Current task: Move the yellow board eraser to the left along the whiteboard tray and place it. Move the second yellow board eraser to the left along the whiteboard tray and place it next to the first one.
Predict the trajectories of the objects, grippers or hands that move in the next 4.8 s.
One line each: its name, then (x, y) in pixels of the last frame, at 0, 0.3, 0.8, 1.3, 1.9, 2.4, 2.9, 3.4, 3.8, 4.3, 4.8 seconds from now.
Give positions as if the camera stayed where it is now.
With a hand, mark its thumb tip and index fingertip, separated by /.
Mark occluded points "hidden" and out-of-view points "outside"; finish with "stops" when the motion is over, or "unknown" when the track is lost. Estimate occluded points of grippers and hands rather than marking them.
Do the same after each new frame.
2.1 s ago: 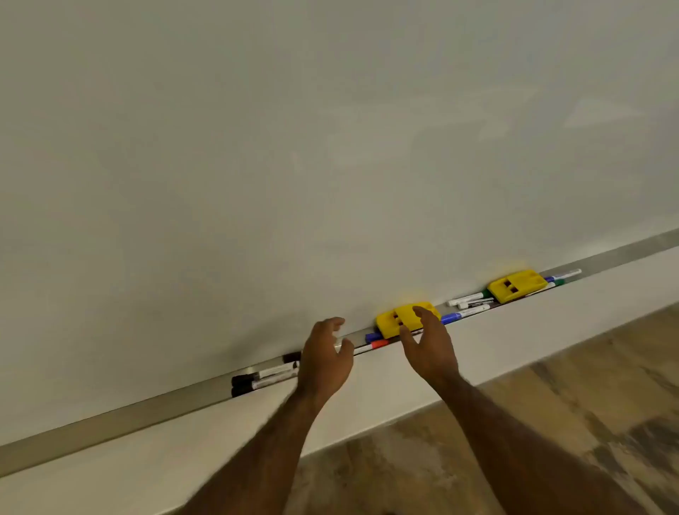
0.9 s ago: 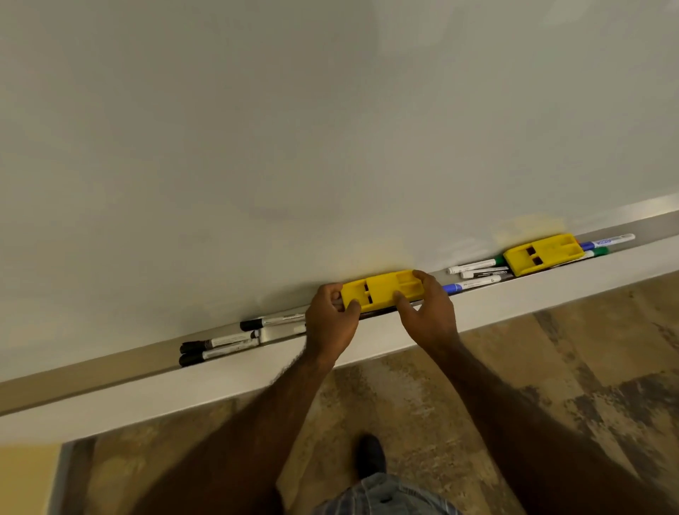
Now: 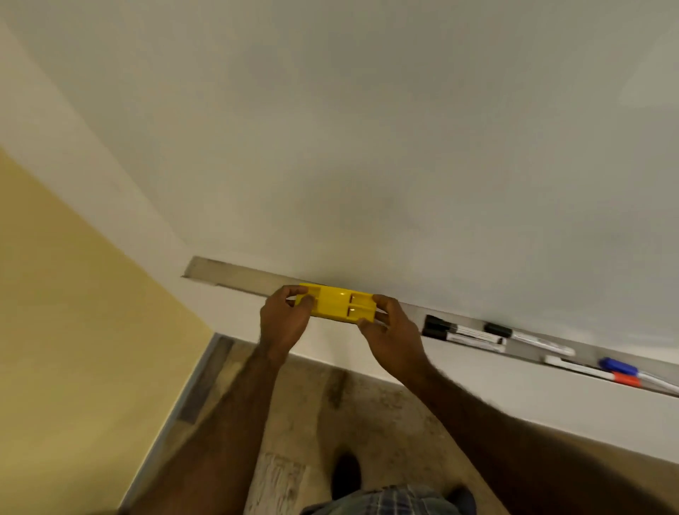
yellow board eraser: (336, 303) (259, 277) (243, 276) (232, 275) stops
yellow board eraser: outside outside outside outside outside outside outside outside outside (673, 373) (414, 322)
left hand: (308, 297)/(306, 291) (234, 270)/(233, 267) (226, 271)/(213, 265) (328, 300)/(318, 283) (614, 339)/(615, 327) outside outside outside outside (623, 363)/(621, 353) (376, 317)/(372, 307)
right hand: (358, 319)/(370, 299) (274, 292)/(282, 273) (254, 293)/(264, 274) (348, 311)/(350, 298) (643, 340)/(633, 334) outside outside outside outside outside (455, 347)/(462, 331)

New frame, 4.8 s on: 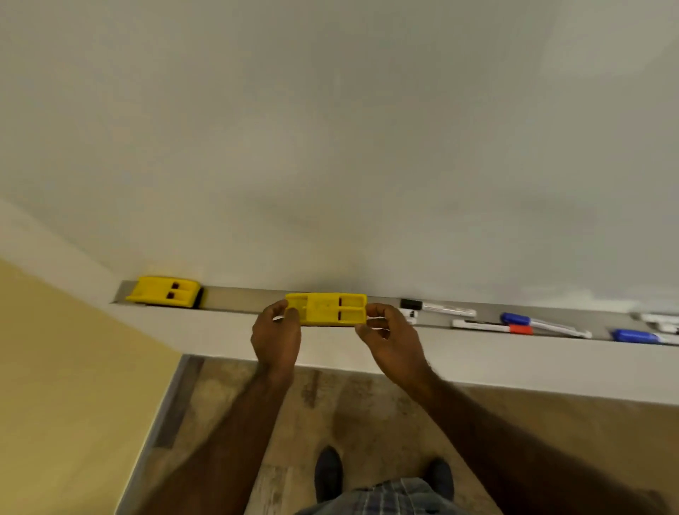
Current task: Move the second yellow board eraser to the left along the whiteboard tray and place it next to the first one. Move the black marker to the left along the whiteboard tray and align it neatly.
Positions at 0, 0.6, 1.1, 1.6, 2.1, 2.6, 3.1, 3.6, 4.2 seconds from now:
yellow board eraser: (327, 309) (243, 299) stops
black-capped marker: (438, 308) (438, 308) (438, 308) (438, 308) (430, 306) (423, 303) (404, 301) (401, 301) (412, 302)
left hand: (288, 310)/(287, 302) (228, 299)/(220, 295) (255, 307)/(244, 294) (368, 328)/(372, 317) (364, 323)/(369, 311) (366, 324)/(373, 307) (365, 318)/(372, 306) (373, 319)/(379, 306) (381, 323)/(378, 303)
right hand: (356, 325)/(363, 310) (247, 317)/(263, 303) (322, 313)/(324, 308) (424, 331)/(424, 327) (441, 320)/(439, 307) (435, 316)/(433, 302) (416, 318)/(415, 302) (424, 321)/(411, 299) (447, 322)/(447, 313)

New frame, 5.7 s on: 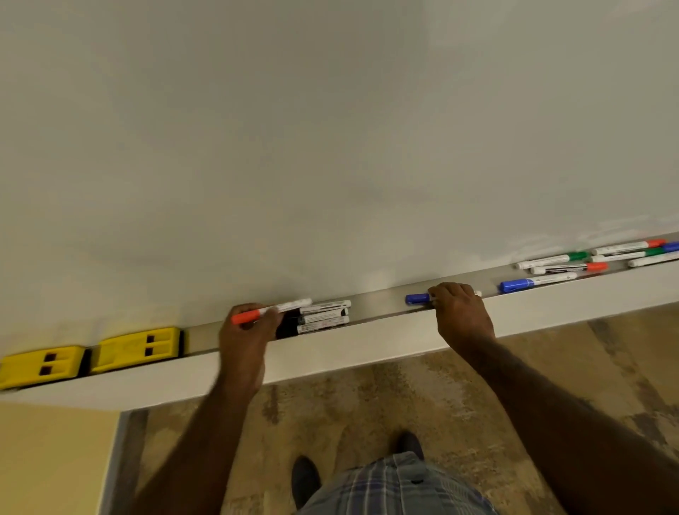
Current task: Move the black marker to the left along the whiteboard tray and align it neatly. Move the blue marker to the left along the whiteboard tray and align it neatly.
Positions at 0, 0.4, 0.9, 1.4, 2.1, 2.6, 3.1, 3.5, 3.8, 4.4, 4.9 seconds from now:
red-capped marker: (272, 310) (221, 339) (237, 341) stops
blue-capped marker: (538, 281) (538, 281) (538, 281) (538, 281) (544, 278) (540, 280) (479, 283) (425, 288) (427, 292) stops
red-capped marker: (570, 269) (570, 269) (570, 269) (570, 269) (562, 271) (562, 271) (584, 261) (513, 270) (486, 288) (426, 306) (249, 319)
left hand: (274, 313)/(264, 308) (215, 331)/(184, 331) (222, 337)/(216, 338) (364, 293)/(363, 295) (519, 286)/(529, 280) (512, 291)/(518, 277) (461, 298)/(465, 278) (403, 299)/(408, 287) (405, 295)/(410, 287) (404, 327)/(422, 310) (222, 355)/(231, 329)
right hand: (439, 306)/(432, 293) (425, 309)/(421, 298) (399, 325)/(408, 295) (485, 300)/(493, 288) (593, 276)/(586, 259) (588, 277)/(582, 259) (604, 264)/(603, 259) (526, 248)/(514, 253) (476, 254)/(459, 259) (416, 318)/(419, 301) (456, 282)/(455, 281)

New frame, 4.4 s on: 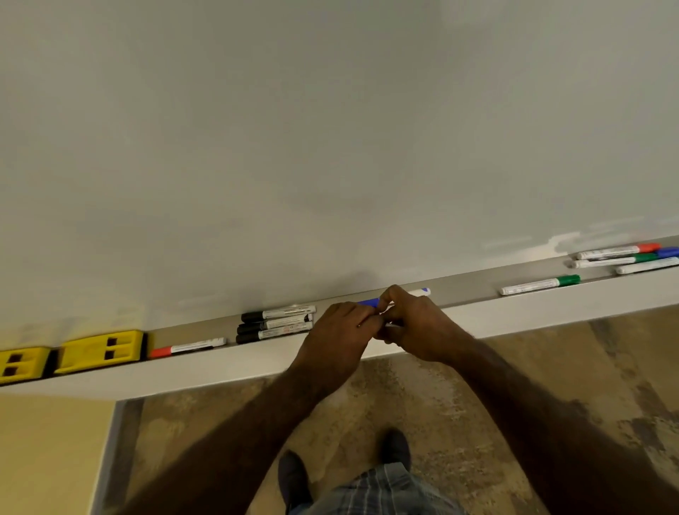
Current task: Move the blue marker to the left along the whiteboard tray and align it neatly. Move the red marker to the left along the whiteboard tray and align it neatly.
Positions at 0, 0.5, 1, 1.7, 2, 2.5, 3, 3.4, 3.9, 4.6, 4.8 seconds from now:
red-capped marker: (384, 316) (210, 324) (196, 335) (181, 340) stops
green-capped marker: (540, 285) (540, 285) (539, 283) (437, 298) (430, 306) (490, 294) (485, 294) hidden hidden (460, 299) (460, 299)
red-capped marker: (617, 252) (617, 252) (617, 252) (617, 252) (617, 252) (617, 252) (617, 252) (617, 252) (619, 252) (590, 255) (589, 257)
left hand: (362, 337)/(380, 321) (178, 361)/(190, 334) (167, 365)/(179, 341) (347, 317)/(348, 297) (404, 319)/(415, 302) (481, 299)/(486, 291) (486, 298)/(488, 289) (552, 269)/(569, 262) (590, 274)/(602, 255) (577, 280)/(574, 256) (578, 283)/(572, 254)
right hand: (373, 329)/(378, 310) (422, 289)/(422, 287) (544, 305)/(535, 284) (426, 303)/(424, 292) (411, 311)/(421, 303) (524, 286)/(523, 290) (630, 263)/(648, 257) outside outside outside outside

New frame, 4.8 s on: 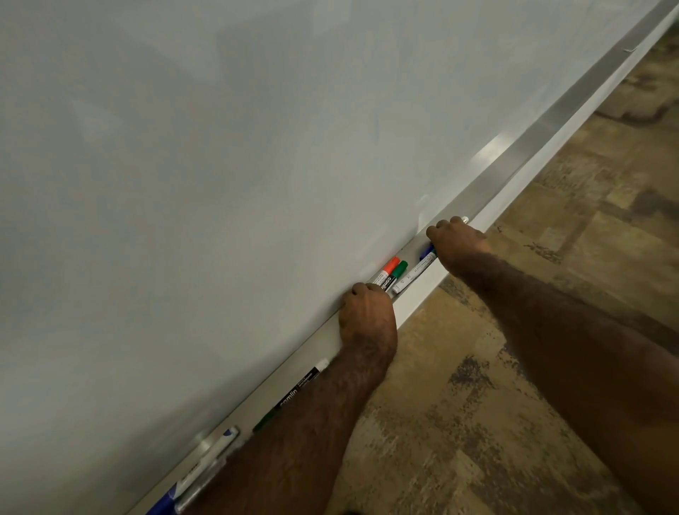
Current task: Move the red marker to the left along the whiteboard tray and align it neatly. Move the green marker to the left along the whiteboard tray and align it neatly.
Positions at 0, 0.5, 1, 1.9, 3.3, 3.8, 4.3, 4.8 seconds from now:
red-capped marker: (380, 278) (377, 281) (370, 284) (256, 381) outside outside outside outside
green-capped marker: (417, 272) (412, 276) (413, 252) (365, 265) (276, 386) (278, 392) (287, 385) (287, 385)
left hand: (379, 316)/(361, 290) (373, 315)/(357, 294) (363, 318)/(353, 297) (268, 412)/(264, 402) outside outside outside outside
right hand: (441, 248)/(436, 238) (437, 255)/(438, 252) (446, 244)/(434, 236) (383, 316)/(363, 296) (261, 416)/(250, 406) (277, 405)/(271, 394) (267, 410)/(263, 392) (276, 406)/(273, 389)

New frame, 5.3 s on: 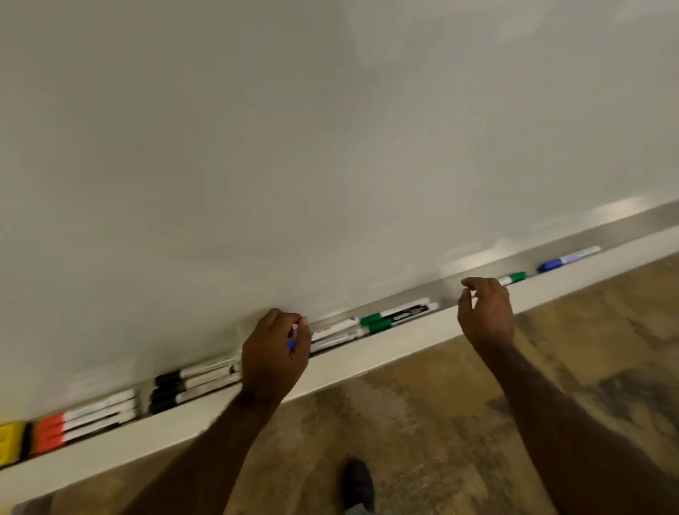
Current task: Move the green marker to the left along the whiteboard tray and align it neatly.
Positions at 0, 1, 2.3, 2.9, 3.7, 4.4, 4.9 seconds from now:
green-capped marker: (499, 282) (508, 280) (395, 298) (406, 297) (415, 296) (414, 297) (425, 292)
blue-capped marker: (569, 258) (575, 261) (465, 289) (465, 292) (446, 297) (447, 297) (389, 307)
left hand: (301, 319)/(300, 329) (497, 292)/(501, 278) (392, 306)/(384, 290) (388, 326)/(390, 304) (394, 327)/(388, 301) (393, 328)/(388, 303) (357, 327)/(354, 318)
right hand: (468, 290)/(465, 281) (562, 270)/(557, 268) (470, 298)/(467, 278) (462, 299)/(466, 292) (441, 304)/(445, 286) (439, 303)/(445, 289) (399, 319)/(390, 293)

